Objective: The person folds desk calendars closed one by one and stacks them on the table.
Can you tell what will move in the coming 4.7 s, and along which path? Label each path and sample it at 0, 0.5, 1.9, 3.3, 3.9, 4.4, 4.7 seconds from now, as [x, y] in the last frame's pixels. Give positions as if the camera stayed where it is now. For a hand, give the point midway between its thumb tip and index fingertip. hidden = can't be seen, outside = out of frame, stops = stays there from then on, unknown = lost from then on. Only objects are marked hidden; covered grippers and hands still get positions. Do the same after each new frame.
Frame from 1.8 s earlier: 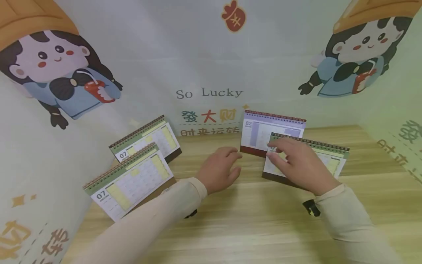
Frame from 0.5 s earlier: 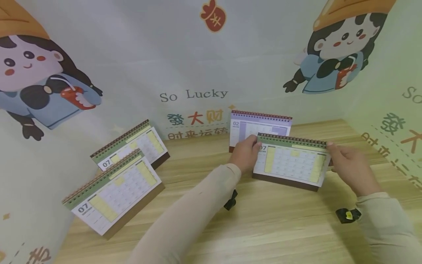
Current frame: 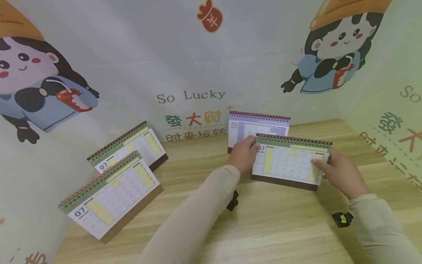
left hand: [250, 145] [251, 144] [249, 147] [249, 151] [250, 153] stops
right hand: [302, 157] [302, 156] [299, 153] [298, 150] stops

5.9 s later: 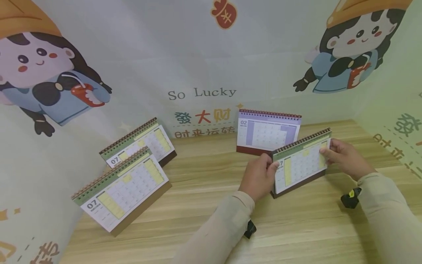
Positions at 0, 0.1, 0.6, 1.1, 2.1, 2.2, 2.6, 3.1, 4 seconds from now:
left hand: [266, 162] [266, 163] [266, 164] [261, 160] [261, 152] [260, 151] [263, 148] [263, 144] [274, 146]

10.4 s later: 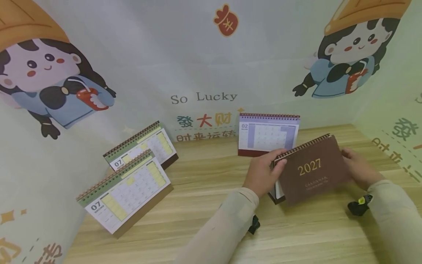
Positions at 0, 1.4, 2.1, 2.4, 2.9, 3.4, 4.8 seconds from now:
green desk calendar with brown 2027 cover: [308, 170] [303, 169] [302, 169] [303, 169] [303, 169] [307, 163] [296, 156]
left hand: [276, 153] [275, 155] [274, 169] [274, 170] [275, 169] [277, 163] [258, 154]

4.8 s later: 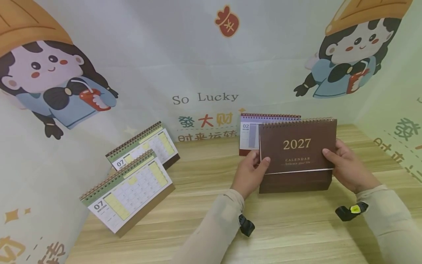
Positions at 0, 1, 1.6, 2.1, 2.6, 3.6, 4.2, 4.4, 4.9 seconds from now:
green desk calendar with brown 2027 cover: [297, 155] [299, 175] [299, 182] [301, 187] [300, 191] [301, 195] stops
left hand: [260, 154] [261, 168] [261, 172] [262, 177] [264, 181] stops
right hand: [307, 143] [307, 158] [306, 166] [307, 171] [306, 175] stops

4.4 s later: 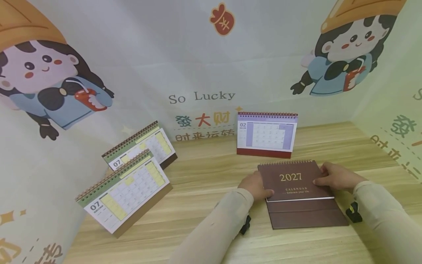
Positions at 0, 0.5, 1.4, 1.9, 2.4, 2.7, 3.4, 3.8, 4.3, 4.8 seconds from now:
green desk calendar with brown 2027 cover: [299, 193] [299, 193] [299, 193] [298, 193] [298, 193] [287, 197] [265, 200] [259, 201] stops
left hand: [259, 180] [260, 180] [248, 170] [248, 175] [244, 180] [240, 179] [236, 181] [231, 185] [234, 181] [239, 182]
right hand: [305, 177] [305, 176] [304, 164] [300, 166] [299, 172] [292, 174] [271, 177] [266, 178] [260, 173] [253, 178]

